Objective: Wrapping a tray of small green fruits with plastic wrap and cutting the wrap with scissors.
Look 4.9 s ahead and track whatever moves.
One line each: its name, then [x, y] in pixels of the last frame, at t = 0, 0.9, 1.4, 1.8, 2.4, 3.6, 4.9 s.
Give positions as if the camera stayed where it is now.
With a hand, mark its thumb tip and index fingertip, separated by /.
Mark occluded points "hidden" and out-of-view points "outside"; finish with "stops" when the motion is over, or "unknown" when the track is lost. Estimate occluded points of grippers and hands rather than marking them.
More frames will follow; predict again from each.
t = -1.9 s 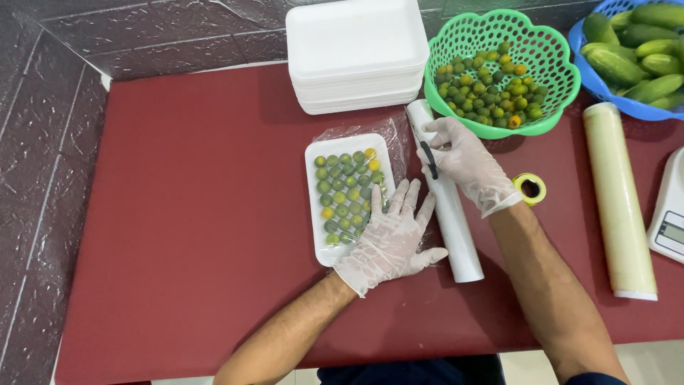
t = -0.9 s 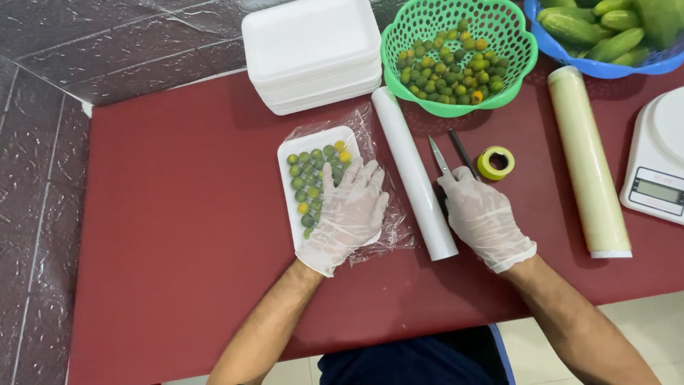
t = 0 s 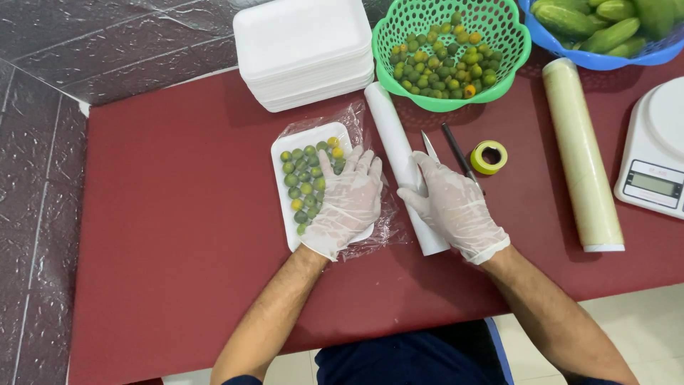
white roll of plastic wrap: [406, 168] [435, 175] [548, 163] [544, 168] [538, 168] stops
left hand: [380, 187]/[379, 161] [424, 204]/[420, 173] [521, 192]/[527, 156] [520, 190]/[526, 157] [512, 190]/[520, 160] [258, 142]/[270, 136] [262, 150]/[277, 142]
right hand: [404, 195]/[415, 157] [432, 206]/[447, 165] [536, 195]/[566, 157] [535, 195]/[560, 161] [527, 197]/[553, 163] [477, 208]/[487, 178] [445, 212]/[444, 185]

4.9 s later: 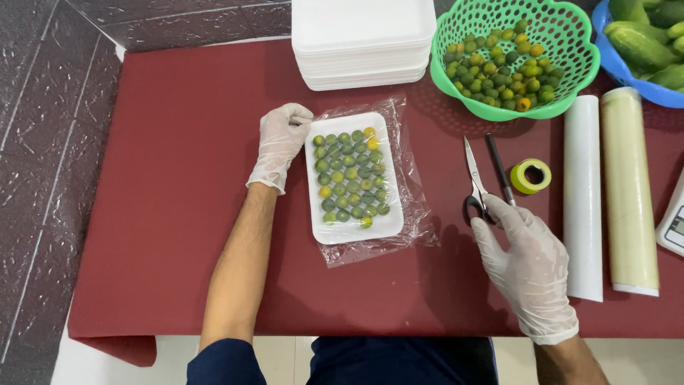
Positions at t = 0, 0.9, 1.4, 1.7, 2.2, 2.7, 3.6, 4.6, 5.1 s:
white tray of small green fruits: [353, 178] [360, 193] [360, 197] [360, 199] [362, 204] [362, 205] [367, 212] stops
clear sheet of plastic wrap: [367, 178] [370, 188] [370, 191] [370, 193] [371, 196] stops
left hand: [298, 127]/[314, 121] [287, 166]/[299, 146] [290, 170]/[304, 166] [288, 178]/[299, 176] [290, 194]/[299, 192] [291, 204]/[298, 202] [291, 227]/[273, 238] [285, 163]/[284, 180] [286, 160]/[287, 167]
right hand: [479, 224]/[484, 196] [472, 225]/[478, 198] [472, 225]/[477, 198] [475, 225]/[479, 197] [476, 221]/[480, 197] [479, 211]/[482, 191] [472, 202]/[471, 182] [450, 163]/[454, 143] [427, 159]/[428, 138]

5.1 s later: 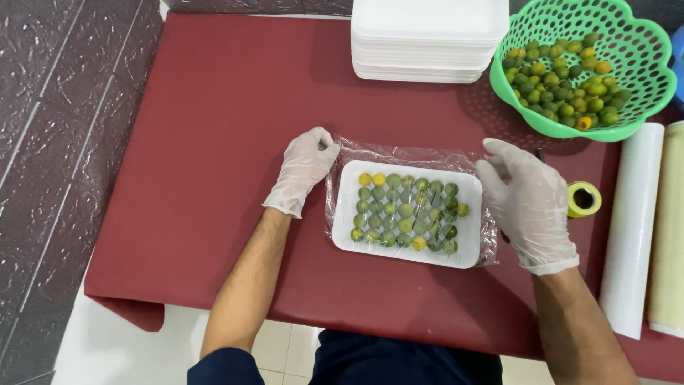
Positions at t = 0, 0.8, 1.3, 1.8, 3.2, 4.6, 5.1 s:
left hand: [329, 148]/[330, 155] [331, 138]/[329, 122] stops
right hand: [485, 167]/[488, 145] [352, 134]/[338, 122] [335, 139]/[335, 136] [339, 143]/[329, 130] [377, 162]/[363, 144] [422, 170]/[404, 152] [441, 168]/[426, 151]

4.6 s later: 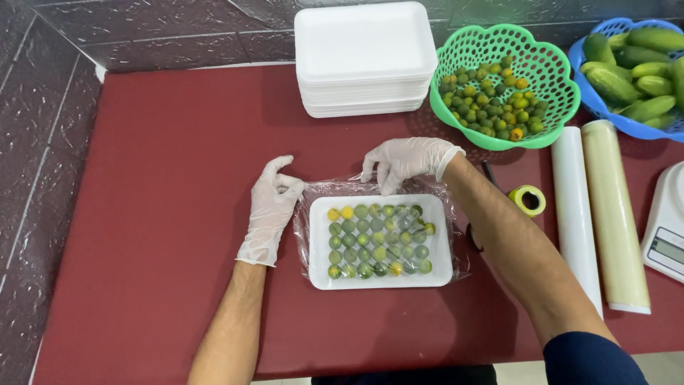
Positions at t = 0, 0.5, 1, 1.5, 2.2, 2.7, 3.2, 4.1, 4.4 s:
left hand: [299, 188]/[291, 160] [300, 188]/[294, 161] [300, 181]/[305, 171] [298, 177]/[303, 174] [299, 175]/[305, 172] [302, 175]/[309, 173] [299, 170]/[307, 170] [302, 178]/[307, 173] [302, 175]/[307, 173]
right hand: [387, 197]/[367, 182] [404, 192]/[387, 178] [413, 191]/[400, 176] [422, 185]/[409, 169] [433, 178]/[430, 165] [440, 173]/[438, 164] [443, 155]/[439, 161] [444, 166]/[444, 166] [450, 162]/[444, 163]

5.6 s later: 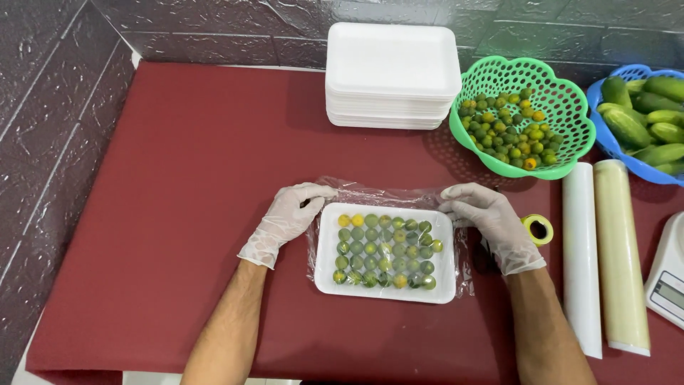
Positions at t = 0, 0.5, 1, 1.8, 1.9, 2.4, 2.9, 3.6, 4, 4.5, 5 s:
white tray of small green fruits: [385, 251] [385, 251] [385, 251] [385, 251] [385, 251] [386, 248] [384, 243] [385, 239] [385, 240] [379, 236] [377, 236]
left hand: [323, 201]/[335, 192] [327, 203]/[340, 193] [325, 201]/[337, 192] [322, 199]/[336, 191] [325, 202]/[337, 189] [325, 208]/[331, 186] [328, 201]/[325, 173] [338, 203]/[332, 183] [336, 201]/[334, 196] [326, 193]/[328, 189] [325, 190]/[326, 186]
right hand: [449, 206]/[445, 193] [445, 209]/[437, 197] [441, 213]/[438, 196] [445, 212]/[437, 199] [445, 216]/[437, 197] [440, 217]/[439, 192] [439, 217]/[439, 192] [439, 216]/[441, 197] [433, 216]/[438, 193] [429, 214]/[432, 203] [439, 216]/[441, 215]

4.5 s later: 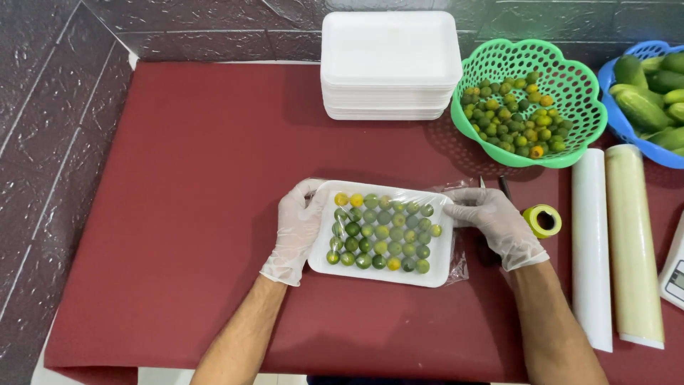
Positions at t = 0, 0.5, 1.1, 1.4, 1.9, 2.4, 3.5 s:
right hand: [433, 208]/[436, 197] [444, 209]/[446, 208] [442, 218]/[445, 208] [445, 218]/[445, 212] [447, 213]/[445, 217] [443, 212]/[437, 209] [444, 212]/[437, 196]

